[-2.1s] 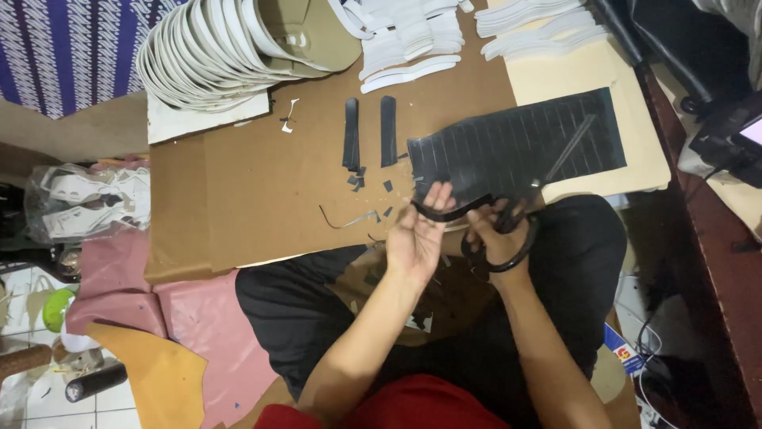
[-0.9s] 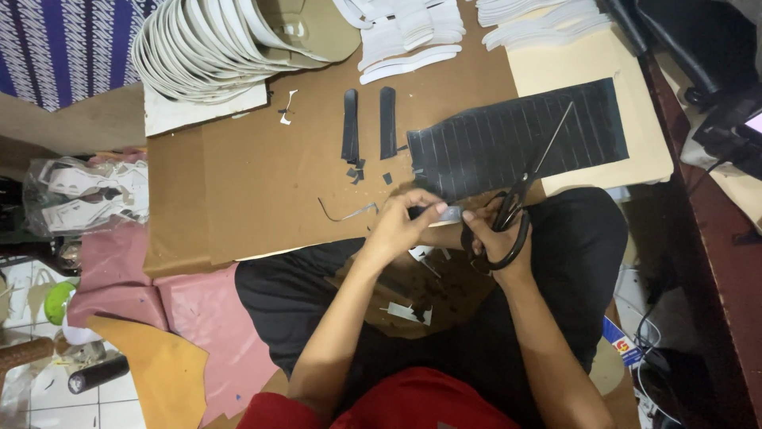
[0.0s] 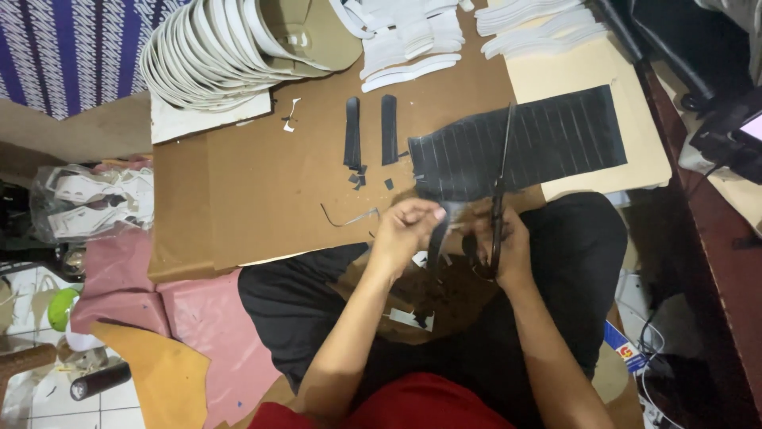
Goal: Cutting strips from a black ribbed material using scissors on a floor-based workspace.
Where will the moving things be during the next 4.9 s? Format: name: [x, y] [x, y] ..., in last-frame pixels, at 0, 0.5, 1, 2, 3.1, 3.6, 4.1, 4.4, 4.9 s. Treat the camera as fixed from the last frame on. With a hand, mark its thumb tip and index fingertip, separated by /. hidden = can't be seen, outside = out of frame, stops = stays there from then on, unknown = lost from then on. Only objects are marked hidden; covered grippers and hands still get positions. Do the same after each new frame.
large black scissors: [499, 197] [455, 225] [459, 223] [470, 225] [452, 233] [454, 235] [501, 205] [500, 209] [472, 218]
narrow black strip: [437, 238] [441, 201] [449, 208] [431, 168] [419, 182] [419, 184] [435, 232] [437, 218] [432, 222]
left hand: [439, 214]/[436, 206] [432, 170]/[430, 173] [443, 180]/[443, 182] [431, 171]/[438, 174] [418, 186]/[423, 190] [418, 190]/[423, 193] [433, 243]/[427, 222] [433, 193]/[424, 190] [434, 184]/[434, 185]
right hand: [474, 217]/[478, 216] [458, 255]/[445, 256] [458, 253]/[450, 257] [465, 253]/[458, 264] [450, 265]/[458, 276] [452, 272]/[458, 276] [461, 242]/[474, 234] [452, 248]/[464, 240] [470, 235]/[450, 245]

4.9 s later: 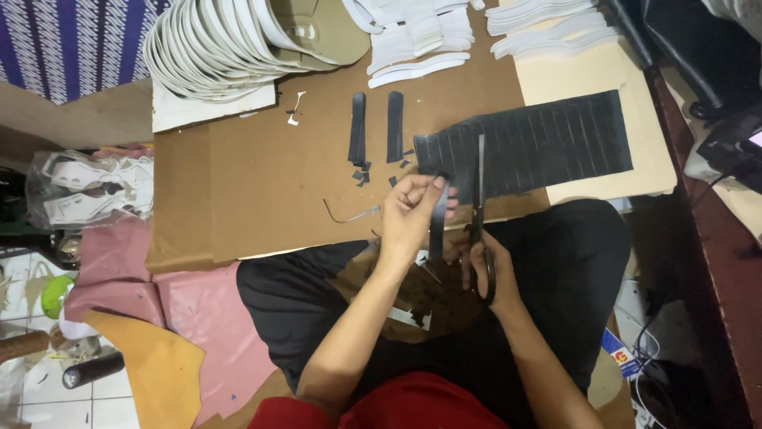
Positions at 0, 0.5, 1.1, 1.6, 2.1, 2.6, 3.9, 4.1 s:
large black scissors: [479, 217] [462, 226] [463, 226] [462, 226] [461, 228] [461, 231] stops
narrow black strip: [438, 219] [444, 212] [444, 215] [442, 217] [437, 223] [436, 195] [425, 201] [425, 201]
left hand: [442, 181]/[442, 183] [449, 185]/[446, 187] [451, 190]/[449, 190] [450, 191]/[449, 191] [446, 190]/[446, 190] [443, 189]/[445, 190] [444, 201]/[445, 199] [445, 201]/[445, 200]
right hand: [477, 234]/[455, 243] [462, 247]/[443, 255] [468, 256]/[445, 252] [468, 258]/[447, 257] [470, 257]/[451, 267] [469, 259]/[454, 274] [474, 268]/[448, 271] [474, 268]/[448, 270]

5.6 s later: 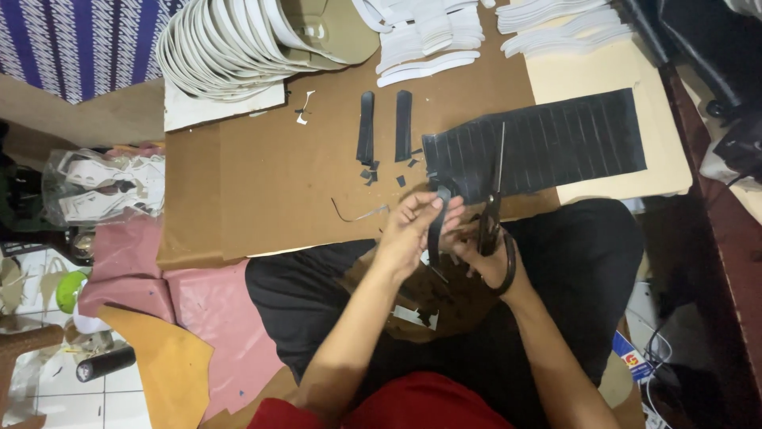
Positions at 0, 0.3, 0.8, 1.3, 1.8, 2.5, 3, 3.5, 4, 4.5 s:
large black scissors: [494, 205] [483, 208] [501, 208] [505, 207] [517, 202] [521, 210] [506, 219] [501, 223] [635, 156] [654, 180]
black ribbed sheet: [535, 144] [535, 144] [535, 144] [535, 144] [535, 144] [535, 144] [521, 150] [506, 158] [510, 164] [514, 175]
narrow black strip: [436, 226] [443, 230] [398, 166] [406, 129] [394, 133] stops
left hand: [439, 201]/[442, 193] [439, 205]/[440, 202] [393, 157]/[389, 150] [401, 122]/[396, 122] [481, 172]/[471, 138] [428, 218]/[420, 234] [442, 196]/[426, 190] [434, 196]/[415, 171] [463, 116]/[455, 72] [414, 229]/[415, 217]
right hand: [451, 243]/[462, 238] [441, 244]/[457, 236] [464, 242]/[475, 246] [465, 237]/[478, 240] [477, 222]/[485, 229] [489, 225]/[494, 234] [476, 238]/[484, 246] [478, 243]/[487, 247] [507, 213]/[574, 168] [582, 167]/[607, 177]

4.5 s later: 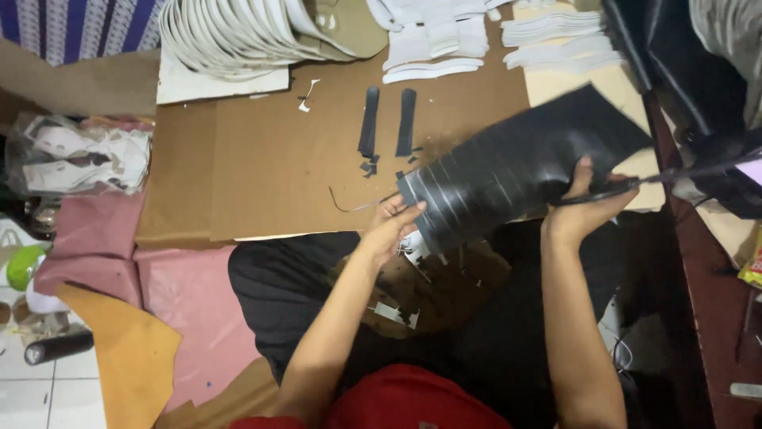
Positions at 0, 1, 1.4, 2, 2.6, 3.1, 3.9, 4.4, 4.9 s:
large black scissors: [655, 179] [486, 262] [462, 276] [452, 251] [454, 248] [453, 246] stops
left hand: [422, 211]/[423, 200] [439, 218]/[437, 186] [434, 203]/[431, 182] [437, 212]/[431, 190] [439, 210]/[433, 191] [441, 210]/[434, 190] [441, 211]/[435, 191] [443, 203]/[434, 181] [439, 215]/[431, 188]
right hand: [589, 162]/[611, 173] [480, 280]/[472, 287] [462, 287]/[451, 306] [453, 265]/[449, 293] [456, 262]/[451, 294] [455, 260]/[449, 290] [454, 261]/[451, 295] [451, 264]/[452, 297] [452, 255]/[452, 290]

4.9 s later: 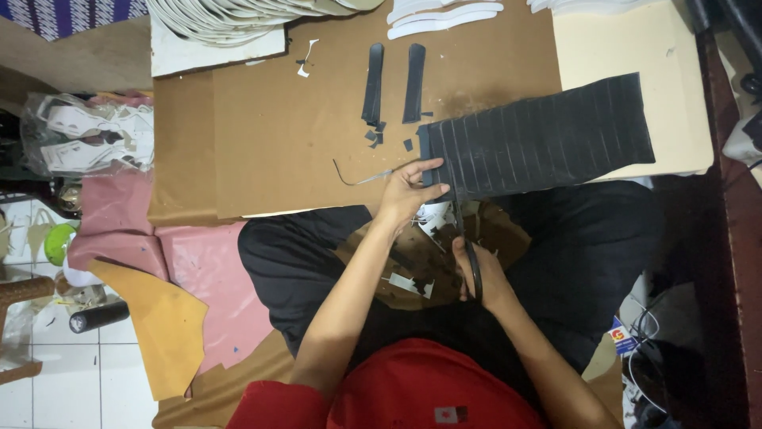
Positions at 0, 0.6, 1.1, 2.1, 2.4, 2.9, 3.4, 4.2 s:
large black scissors: [460, 220] [460, 223] [457, 218] [454, 208] [453, 207] [450, 196] [486, 165] [500, 186]
wide black strip: hidden hidden hidden hidden hidden [431, 180] [416, 204] [404, 153]
left hand: [444, 192]/[436, 162] [440, 179]/[429, 149] [440, 190]/[430, 161] [435, 180]/[423, 152] [435, 180]/[422, 151] [436, 183]/[423, 152] [428, 209]/[429, 139] [431, 166]/[420, 150]
right hand: [457, 236]/[457, 271] [456, 239]/[459, 273] [455, 227]/[455, 262] [450, 216]/[453, 252] [445, 216]/[453, 253] [444, 206]/[451, 241] [461, 181]/[461, 207] [485, 202]/[474, 211]

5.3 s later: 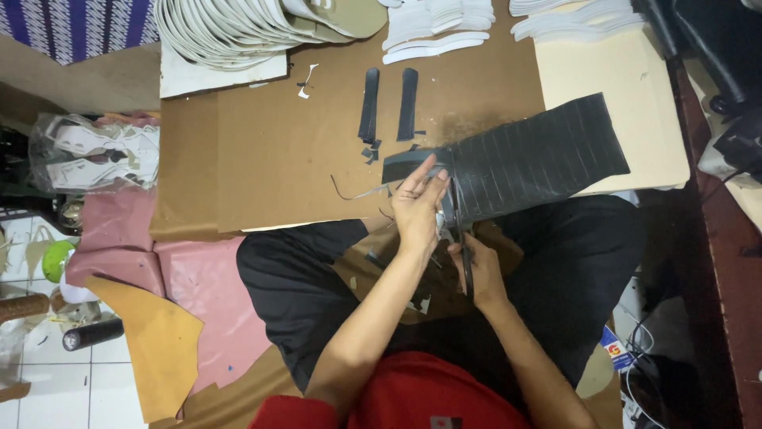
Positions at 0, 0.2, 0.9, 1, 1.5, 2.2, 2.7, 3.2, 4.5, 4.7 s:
wide black strip: [416, 164] [414, 143] [437, 145] [437, 147] [438, 148] [441, 146] [444, 159] [444, 159] [444, 187] [449, 193]
left hand: [445, 177]/[431, 159] [446, 168]/[430, 141] [433, 192]/[428, 152] [435, 193]/[430, 151] [436, 192]/[432, 152] [439, 190]/[434, 149] [441, 193]/[432, 148] [439, 192]/[430, 147] [447, 186]/[433, 142] [451, 196]/[438, 152]
right hand: [447, 240]/[452, 259] [452, 241]/[451, 261] [455, 255]/[442, 263] [458, 257]/[443, 265] [457, 251]/[446, 266] [456, 252]/[450, 271] [455, 258]/[444, 265] [448, 251]/[449, 272] [449, 248]/[445, 266] [454, 240]/[447, 256]

